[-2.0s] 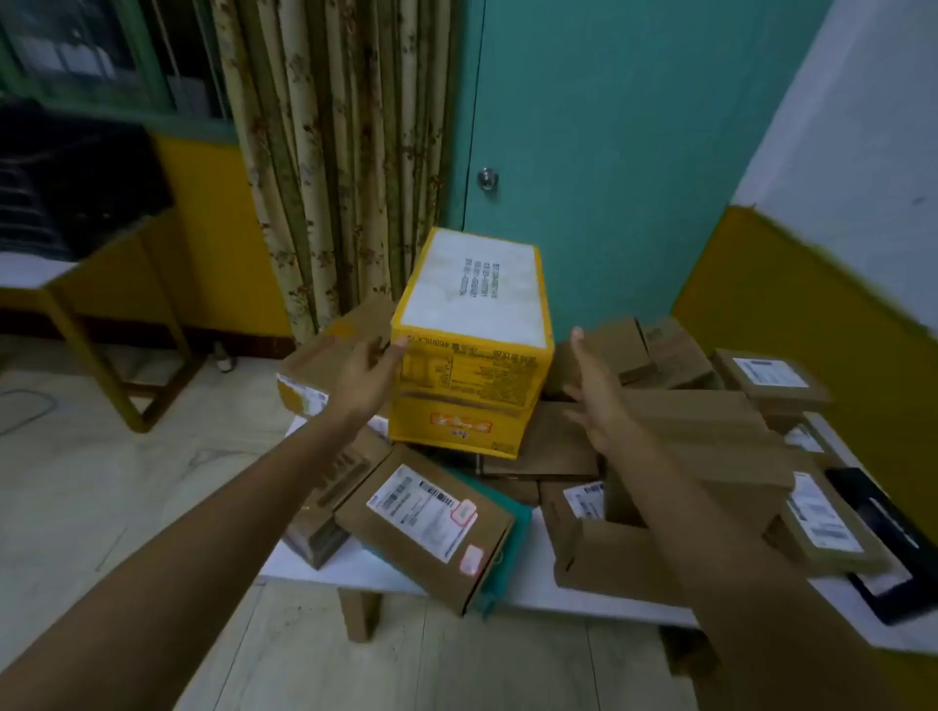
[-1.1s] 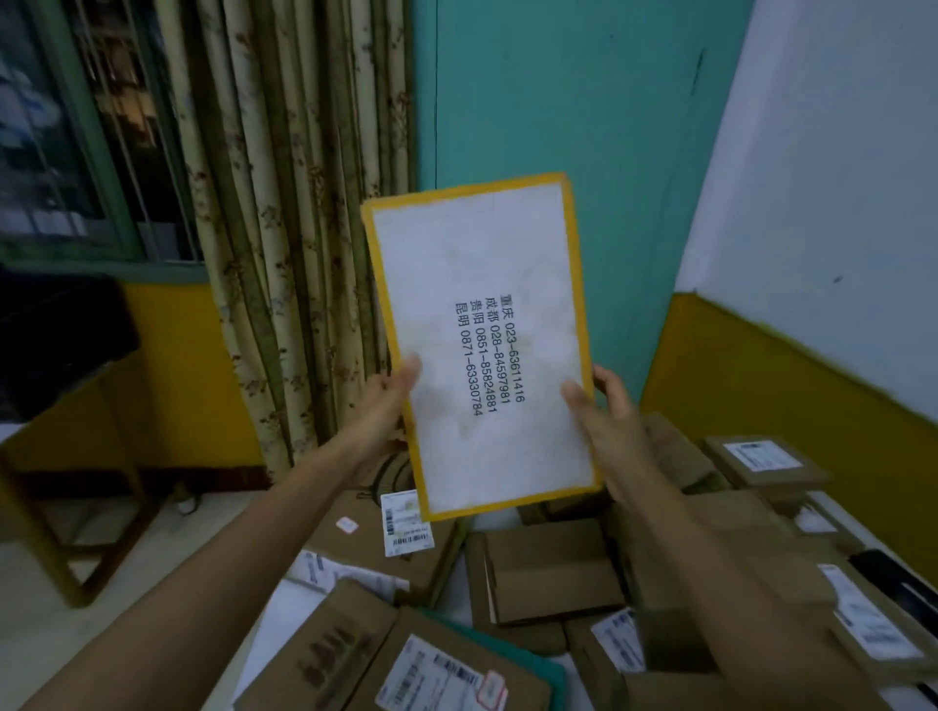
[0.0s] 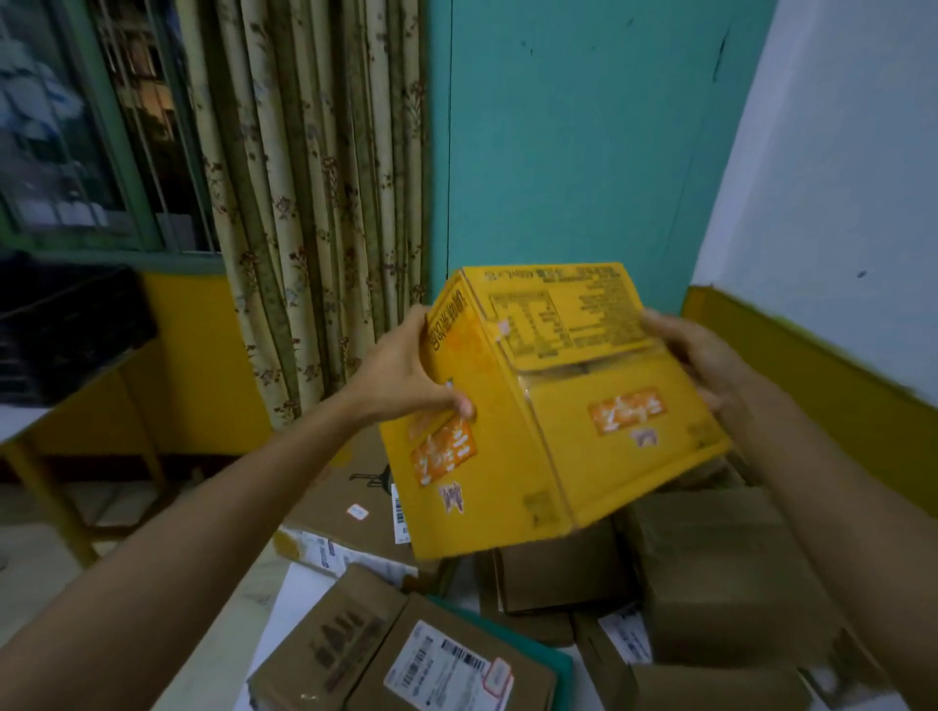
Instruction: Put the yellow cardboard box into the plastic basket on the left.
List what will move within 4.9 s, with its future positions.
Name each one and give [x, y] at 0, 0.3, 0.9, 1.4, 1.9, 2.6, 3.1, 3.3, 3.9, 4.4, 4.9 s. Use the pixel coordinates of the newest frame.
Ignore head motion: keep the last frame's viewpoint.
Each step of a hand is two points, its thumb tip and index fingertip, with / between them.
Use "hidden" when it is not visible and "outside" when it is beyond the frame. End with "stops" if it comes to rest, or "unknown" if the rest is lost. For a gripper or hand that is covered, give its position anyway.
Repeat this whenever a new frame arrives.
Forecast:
yellow cardboard box: [539, 408] [559, 458] [558, 453] [521, 367] [489, 358] [483, 328] [485, 268] [457, 206] [306, 266] outside outside
left hand: [479, 409]/[454, 315] [459, 329]/[446, 334] [429, 358]/[450, 411] [428, 338]/[432, 329] [396, 291]/[335, 206] [322, 358]/[336, 364] [353, 386]/[395, 390] [378, 380]/[407, 376] [258, 399]/[254, 395] outside outside
right hand: [639, 314]/[602, 325] [729, 304]/[642, 312] [620, 344]/[600, 360] [578, 328]/[568, 310] [560, 363]/[574, 295] [578, 384]/[588, 371] [593, 168]/[620, 109] [517, 236]/[555, 172] [385, 336]/[416, 269] outside outside

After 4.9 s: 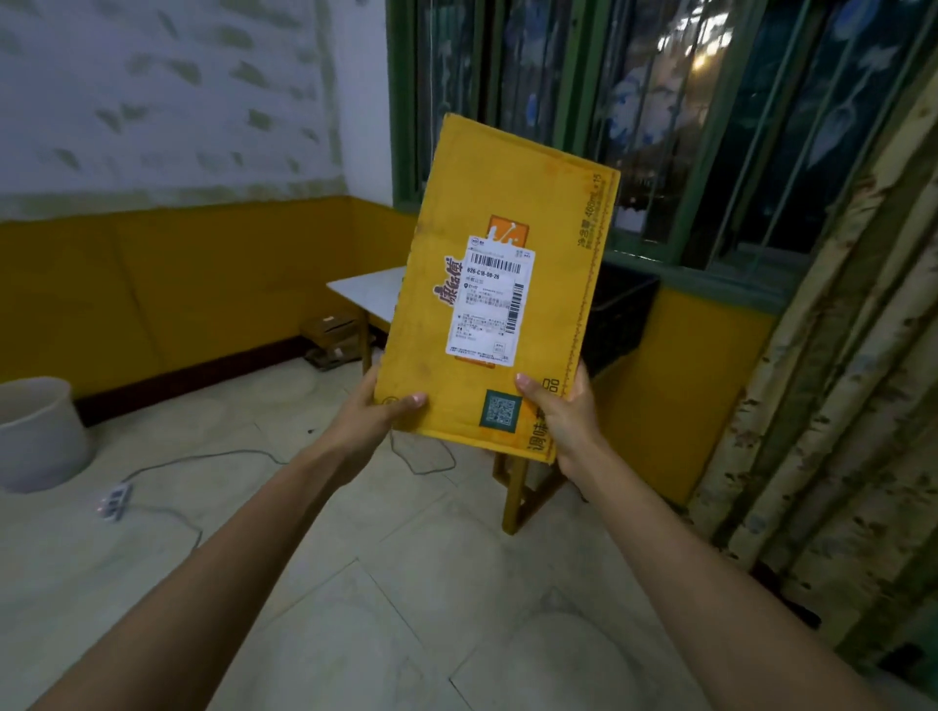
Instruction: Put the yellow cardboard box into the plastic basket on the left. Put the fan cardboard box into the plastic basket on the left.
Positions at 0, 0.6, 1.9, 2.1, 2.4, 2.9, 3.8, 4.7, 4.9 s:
yellow cardboard box: [495, 293] [457, 166] [475, 223] [478, 238] [480, 243] [478, 233] hidden hidden hidden
left hand: [424, 390]/[404, 351] [412, 211]/[404, 197] [460, 229]/[461, 228] [466, 251]/[474, 241] [472, 256]/[478, 255] [543, 240]/[552, 243] [769, 497]/[801, 517] outside outside
right hand: [515, 378]/[549, 347] [475, 213]/[495, 204] [493, 238]/[502, 240] [494, 254]/[503, 256] [494, 258]/[503, 263] [539, 241]/[540, 239] [749, 559]/[741, 550] outside outside

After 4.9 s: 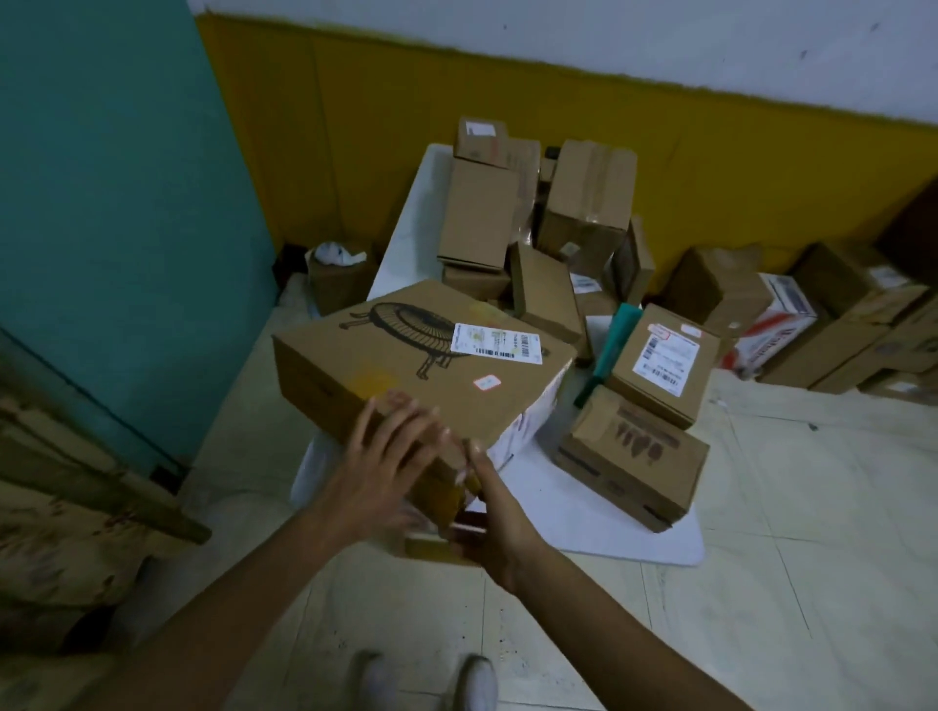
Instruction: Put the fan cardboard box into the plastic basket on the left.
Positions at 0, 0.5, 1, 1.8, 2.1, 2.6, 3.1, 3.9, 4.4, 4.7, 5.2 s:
brown cardboard box with fan picture: [425, 388] [398, 288] [444, 309] [493, 283] [425, 230] [429, 282] [485, 246] [435, 264] [415, 317] [390, 324] [209, 497]
left hand: [438, 526]/[446, 420] [328, 178]/[251, 118] [248, 115]/[316, 139] [470, 177]/[433, 150] [481, 190]/[340, 22] [373, 174]/[356, 27] [393, 103]/[399, 82] [230, 229]/[241, 217] [180, 268]/[198, 257] [149, 312]/[193, 294] outside
right hand: [471, 443]/[452, 473] [509, 286]/[527, 290] [581, 251]/[560, 254] [500, 215]/[514, 182] [497, 172]/[466, 142] [590, 216]/[636, 215] [696, 258]/[643, 248] [607, 245]/[647, 242] [509, 248]/[509, 242] [524, 276]/[521, 260] [378, 431]/[334, 456]

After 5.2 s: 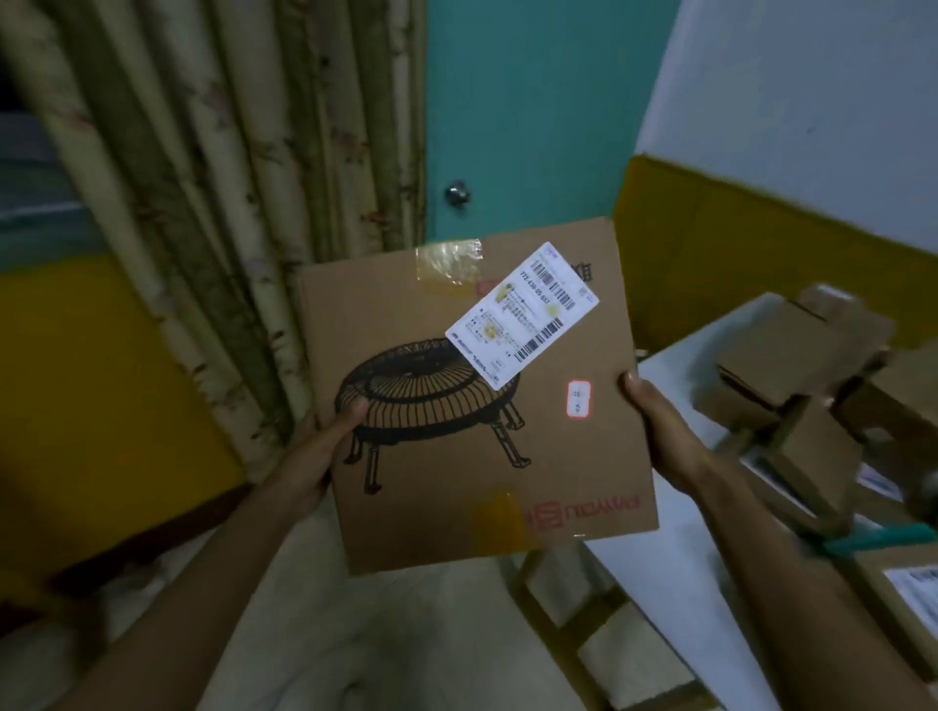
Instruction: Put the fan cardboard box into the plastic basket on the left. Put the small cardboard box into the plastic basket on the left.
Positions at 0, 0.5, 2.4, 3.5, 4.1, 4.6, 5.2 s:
brown cardboard box with fan picture: [476, 396] outside hidden hidden hidden hidden hidden
left hand: [369, 400]/[370, 389] outside outside outside outside outside [756, 621]/[772, 595]
right hand: [622, 371]/[582, 382] [86, 425]/[98, 416] unknown

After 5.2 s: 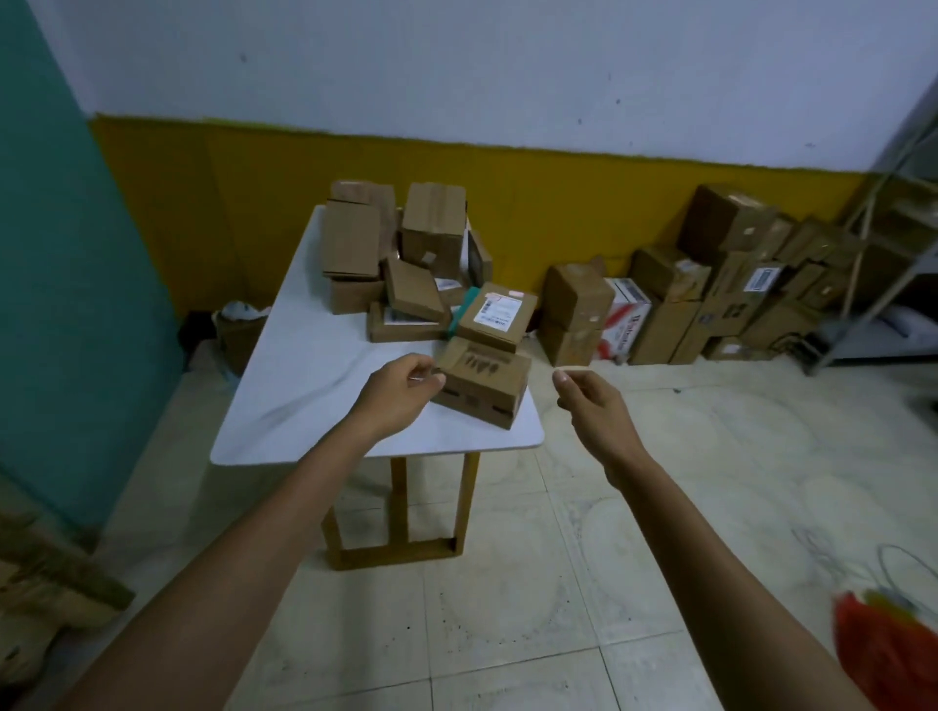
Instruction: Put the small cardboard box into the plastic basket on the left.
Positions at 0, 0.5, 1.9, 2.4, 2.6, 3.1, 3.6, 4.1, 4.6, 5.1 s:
small brown box with white label and red-edged stickers: [497, 315] [497, 315] [465, 196] [491, 216] [477, 195] [491, 185] [489, 194] [474, 196] [380, 251] outside
left hand: [439, 373]/[437, 357] [461, 306]/[449, 298] [452, 230]/[418, 217] [474, 219]/[467, 204] [455, 191]/[452, 182] [454, 192]/[448, 188] [466, 222]/[452, 203] [451, 226]/[436, 211] [374, 303]/[362, 285] outside
right hand: [558, 369]/[552, 371] [559, 296]/[567, 304] [505, 229]/[510, 219] [497, 181]/[495, 155] [507, 182]/[523, 158] [513, 204]/[504, 204] [510, 229]/[507, 216] [498, 228]/[498, 214] [423, 273]/[404, 260] [297, 639]/[213, 646]

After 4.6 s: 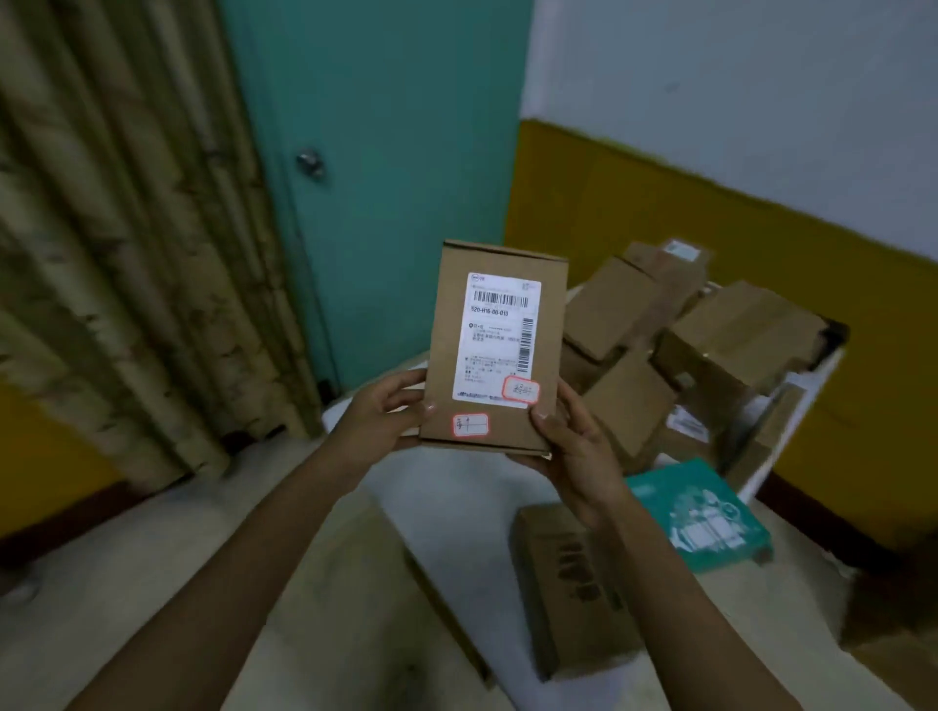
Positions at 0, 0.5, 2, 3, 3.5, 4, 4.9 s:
small brown box with white label and red-edged stickers: [495, 349] outside hidden hidden hidden hidden hidden
left hand: [434, 403]/[434, 374] outside unknown
right hand: [532, 409]/[539, 374] outside unknown

